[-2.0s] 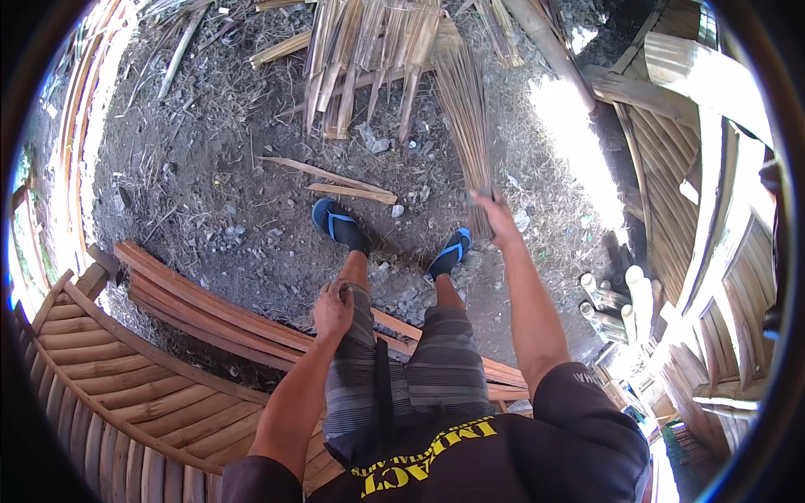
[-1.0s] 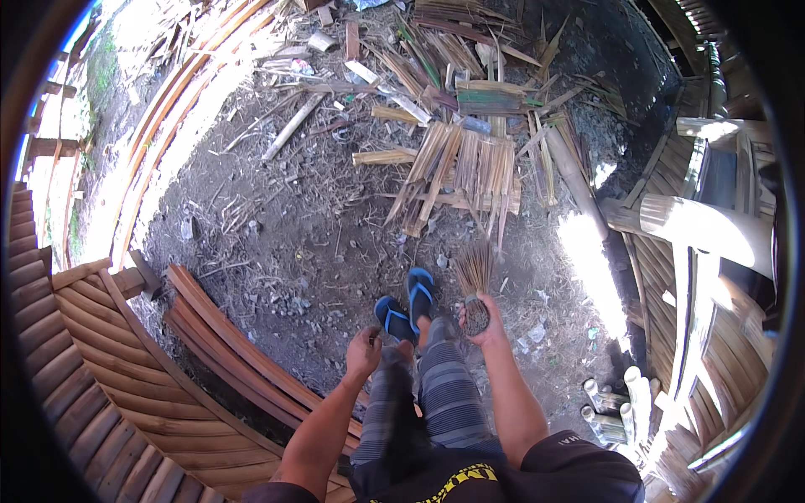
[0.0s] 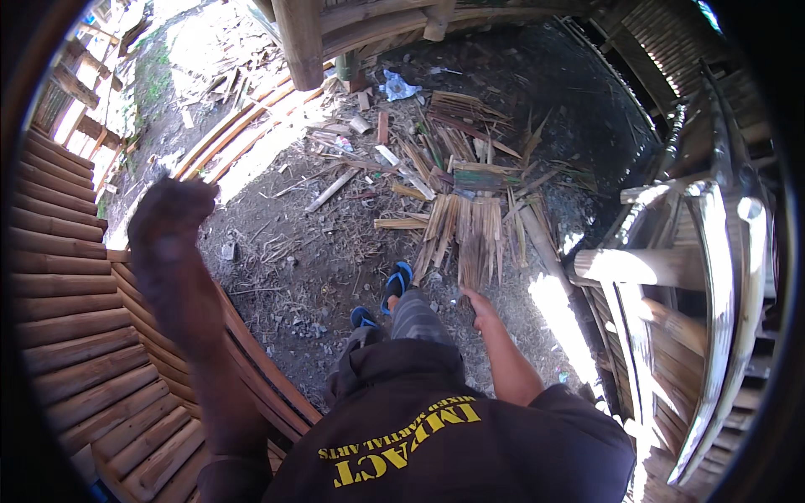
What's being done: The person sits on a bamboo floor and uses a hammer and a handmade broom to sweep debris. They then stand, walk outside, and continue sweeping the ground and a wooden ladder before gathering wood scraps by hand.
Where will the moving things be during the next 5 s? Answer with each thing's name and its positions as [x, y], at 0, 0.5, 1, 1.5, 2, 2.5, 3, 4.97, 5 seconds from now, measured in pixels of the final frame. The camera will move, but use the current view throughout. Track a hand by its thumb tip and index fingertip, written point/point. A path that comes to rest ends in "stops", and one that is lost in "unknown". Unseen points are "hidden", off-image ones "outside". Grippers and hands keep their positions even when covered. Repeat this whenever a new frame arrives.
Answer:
handmade stick broom: [475, 249] [486, 262] [485, 335] [484, 333] [458, 366] [457, 382] [464, 346] hidden hidden
right hand: [462, 286]/[459, 291] [473, 282]/[467, 286] [460, 325]/[455, 325] [444, 339]/[445, 339] [433, 379]/[425, 374] [433, 391]/[419, 386] [441, 377]/[434, 372] [417, 186]/[421, 176] [417, 187]/[421, 177]

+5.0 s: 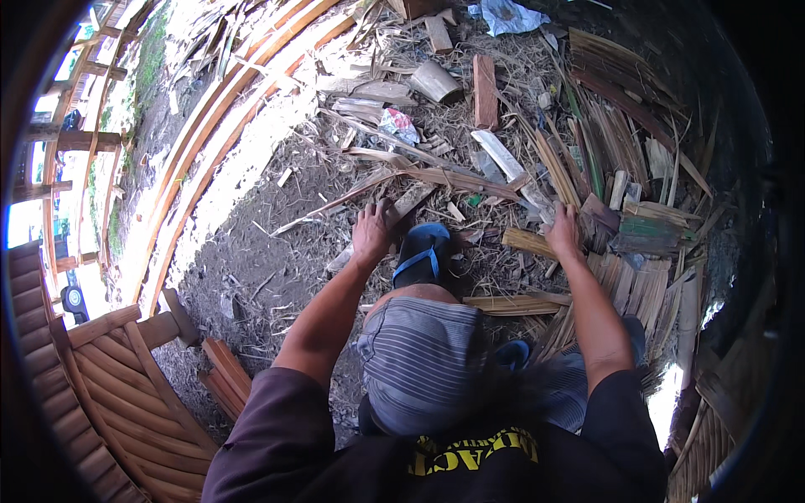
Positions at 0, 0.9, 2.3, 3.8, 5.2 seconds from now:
pale grey bamboo stick: [381, 226] [401, 159] [380, 135] [393, 162] [472, 176]
long white bamboo strip: [516, 174] [553, 167] [498, 83] hidden hidden
reddish wood plank offcut: [484, 91] [484, 91] [473, 75] hidden hidden
short wide bamboo tube section: [435, 83] [435, 83] [435, 83] [393, 141] [484, 156]
small tan wood block: [438, 34] [438, 34] [438, 34] [438, 34] [456, 154]
flat weathered wood piece: [382, 94] [382, 94] [363, 65] [377, 95] [481, 111]
long thin brown bamboo splint: [449, 179] [437, 198] [445, 210] [456, 222] hidden
left hand: [397, 229]/[387, 203] [389, 175]/[394, 179] [360, 94]/[381, 88] [358, 132]/[395, 120] [456, 153]/[483, 158]
right hand: [548, 225]/[557, 203] [542, 185]/[543, 185] [495, 110]/[507, 77] [419, 131]/[434, 144] [472, 197]/[490, 170]

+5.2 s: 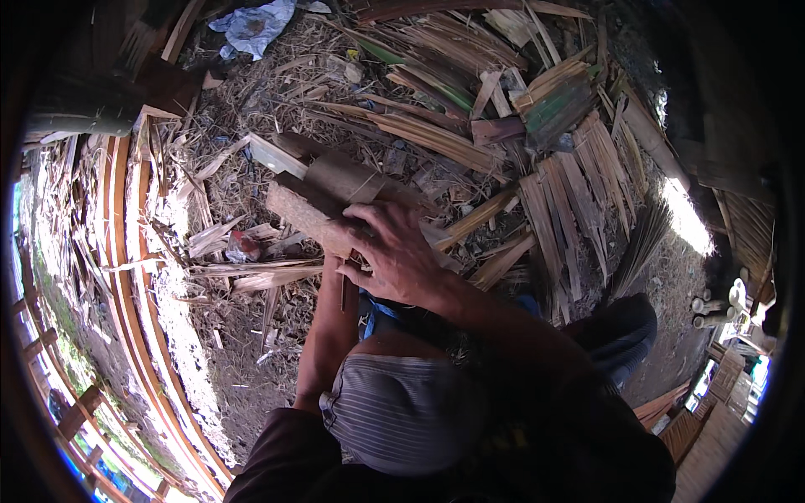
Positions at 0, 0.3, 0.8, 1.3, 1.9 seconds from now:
pale grey bamboo stick: [352, 199] [338, 227] [338, 239] [339, 252] [359, 230]
reddish wood plank offcut: hidden [365, 221] [367, 237] [369, 248] [387, 228]
short wide bamboo tube section: [342, 180] [319, 196] [321, 214] [326, 222] [351, 198]
small tan wood block: [311, 218] [287, 230] [291, 247] [292, 255] [318, 219]
flat weathered wood piece: [299, 150] [280, 161] [284, 171] [286, 171] [318, 153]
long tan split bamboo slat: [434, 138] [434, 138] [434, 138] [458, 106] [440, 114]
left hand: [315, 206]/[342, 185] [293, 219]/[320, 197] [289, 228]/[314, 207] [291, 224]/[316, 203] [305, 199]/[331, 178]
right hand: [354, 257]/[344, 222] [449, 177]/[426, 157] [486, 155]/[474, 144] [473, 129]/[479, 108] [438, 145]/[450, 99]

